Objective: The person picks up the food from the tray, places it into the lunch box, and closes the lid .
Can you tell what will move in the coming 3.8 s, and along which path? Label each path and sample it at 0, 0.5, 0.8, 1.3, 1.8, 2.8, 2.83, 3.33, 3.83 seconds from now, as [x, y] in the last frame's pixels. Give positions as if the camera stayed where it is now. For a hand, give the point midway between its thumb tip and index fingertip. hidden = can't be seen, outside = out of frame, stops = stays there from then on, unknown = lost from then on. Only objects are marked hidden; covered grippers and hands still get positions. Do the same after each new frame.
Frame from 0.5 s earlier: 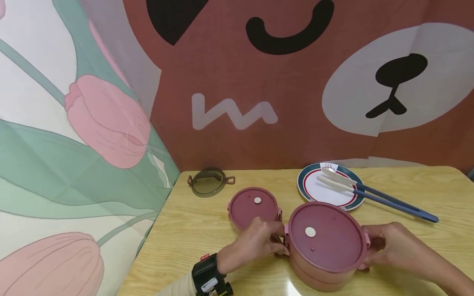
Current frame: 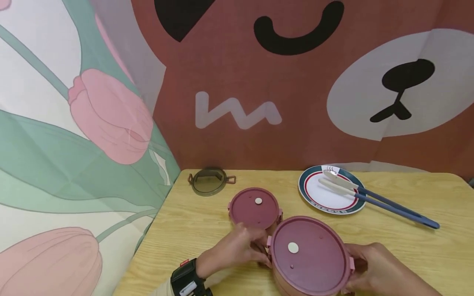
pink single lunch box tier: [254, 211] [254, 211] [254, 211] [254, 211] [259, 217] [272, 207] [272, 205] [279, 192] hidden
left hand: [274, 259] [255, 240] [233, 203] [236, 205] [240, 211] [249, 204] [249, 203] [254, 190] unknown

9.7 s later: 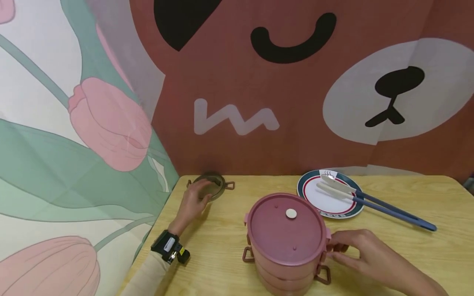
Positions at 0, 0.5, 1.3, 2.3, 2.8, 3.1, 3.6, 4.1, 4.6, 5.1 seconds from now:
smoky transparent lid with handle: [209, 186] [210, 187] [212, 194] [246, 199] [283, 224] [287, 225] [292, 231] [291, 228] [287, 227] [284, 226]
left hand: [213, 189] [207, 185] [210, 187] [246, 181] [279, 203] [283, 206] [292, 213] [257, 208] [246, 220] [246, 221]
right hand: [328, 253] [330, 251] [332, 247] [346, 231] [343, 225] [342, 227] [336, 233] [336, 236] [335, 239] [332, 237]

